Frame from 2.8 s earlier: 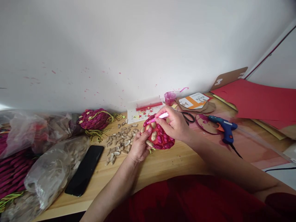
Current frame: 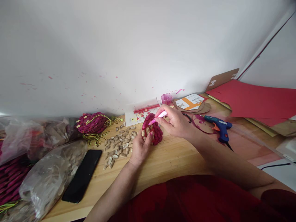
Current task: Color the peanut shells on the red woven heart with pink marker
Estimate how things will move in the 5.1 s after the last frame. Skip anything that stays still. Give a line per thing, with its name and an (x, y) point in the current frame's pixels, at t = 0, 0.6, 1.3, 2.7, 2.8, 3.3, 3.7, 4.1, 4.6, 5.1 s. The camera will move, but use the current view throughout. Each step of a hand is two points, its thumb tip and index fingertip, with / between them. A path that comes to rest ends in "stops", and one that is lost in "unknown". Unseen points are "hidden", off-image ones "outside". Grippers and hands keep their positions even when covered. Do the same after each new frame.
pink and white marker: (158, 118) (162, 114) (173, 99) (167, 95) (169, 92) (162, 113) (161, 118) (161, 118) (162, 116) (163, 116)
left hand: (155, 133)/(151, 128) (154, 133)/(152, 130) (150, 128)/(149, 127) (150, 129)/(149, 129) (150, 129)/(149, 129) (153, 132)/(152, 133) stops
right hand: (157, 118)/(158, 118) (160, 115)/(161, 115) (169, 97)/(170, 97) (166, 96)/(168, 97) (168, 92)/(170, 94) (159, 111)/(162, 113) (158, 117)/(160, 118) (159, 117)/(160, 118) (160, 116)/(161, 117) (161, 113)/(163, 114)

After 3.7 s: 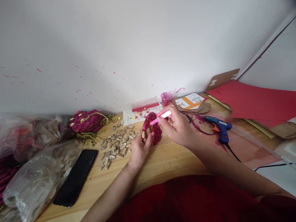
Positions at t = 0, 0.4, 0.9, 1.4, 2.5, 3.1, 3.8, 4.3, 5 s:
pink and white marker: (161, 118) (161, 117) (163, 116) (164, 115) (165, 112) (164, 114) (159, 121) (158, 124) (157, 125)
right hand: (158, 117)/(160, 118) (159, 117)/(161, 117) (160, 116)/(161, 117) (162, 113)/(164, 114) (163, 109)/(165, 111) (161, 110)/(165, 113) (157, 121)/(157, 121) (155, 124)/(156, 125) (154, 125)/(155, 126)

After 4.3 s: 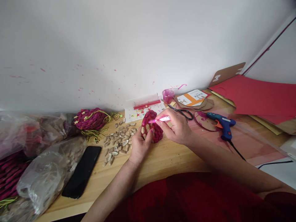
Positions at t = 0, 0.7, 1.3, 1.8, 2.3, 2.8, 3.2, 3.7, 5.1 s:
pink and white marker: (160, 120) (158, 122) (158, 119) (158, 122) (158, 120) (157, 122) (157, 123) (158, 124) (163, 115)
left hand: (153, 129)/(151, 130) (152, 129)/(150, 131) (152, 129)/(151, 129) (151, 129)/(149, 133) (150, 129)/(149, 132) (148, 126)/(149, 126) (147, 125)/(148, 128) (148, 125)/(149, 127) (150, 125)/(150, 124)
right hand: (157, 121)/(157, 122) (155, 122)/(156, 123) (155, 120)/(156, 121) (154, 123)/(155, 124) (156, 122)/(156, 122) (155, 123)/(155, 124) (155, 125)/(155, 125) (155, 125)/(156, 126) (160, 115)/(162, 114)

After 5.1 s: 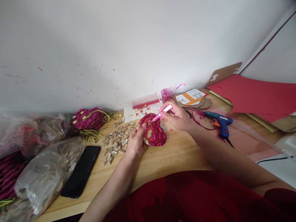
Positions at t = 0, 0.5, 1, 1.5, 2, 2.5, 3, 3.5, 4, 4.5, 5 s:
pink and white marker: (162, 113) (161, 114) (161, 114) (163, 112) (169, 87) (166, 90) (177, 83) (163, 112) (164, 114) (165, 112) (162, 118)
left hand: (149, 124)/(149, 123) (149, 123)/(149, 123) (149, 124)/(149, 122) (149, 124)/(148, 124) (148, 124)/(150, 126) (150, 125)/(149, 128) (149, 122)/(148, 128) (151, 125)/(150, 128) (151, 126)/(145, 133) (151, 125)/(146, 133) (151, 125)/(147, 131)
right hand: (158, 114)/(161, 113) (157, 114)/(159, 112) (159, 114)/(161, 114) (161, 111)/(163, 112) (169, 88)/(169, 88) (166, 93)/(167, 92) (175, 80)/(175, 82) (159, 111)/(161, 112) (162, 111)/(163, 112) (163, 111)/(164, 112) (160, 118)/(160, 119)

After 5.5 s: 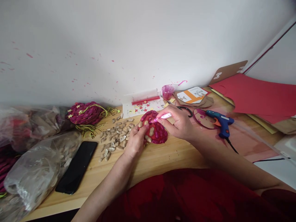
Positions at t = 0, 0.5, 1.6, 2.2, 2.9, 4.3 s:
left hand: (153, 123)/(150, 125) (152, 123)/(149, 127) (148, 121)/(141, 130) (149, 121)/(140, 131) (148, 122)/(140, 130) (153, 126)/(150, 129)
right hand: (158, 119)/(158, 119) (157, 124)/(156, 125) (161, 119)/(161, 119) (162, 117)/(162, 117) (162, 116)/(163, 116) (157, 121)/(157, 123)

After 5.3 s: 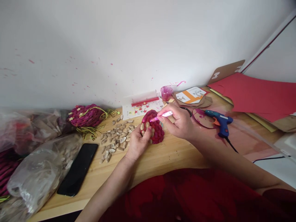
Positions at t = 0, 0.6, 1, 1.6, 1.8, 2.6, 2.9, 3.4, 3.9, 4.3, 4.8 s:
pink and white marker: (161, 117) (166, 111) (165, 112) (166, 110) (165, 111) (166, 110) (166, 111) (165, 113) (168, 109) (168, 110) (165, 113)
left hand: (153, 127)/(149, 131) (153, 126)/(149, 130) (152, 126)/(149, 129) (152, 127)/(151, 128) (152, 127)/(151, 129) (150, 124)/(149, 124) (149, 124)/(149, 125) (149, 122)/(145, 131) stops
right hand: (159, 115)/(160, 117) (163, 109)/(164, 110) (163, 110)/(164, 111) (163, 109)/(165, 109) (162, 110)/(164, 110) (163, 110)/(165, 109) (164, 109)/(165, 110) (163, 111)/(165, 111) (165, 107)/(167, 109) (166, 108)/(167, 109) (164, 112)/(165, 112)

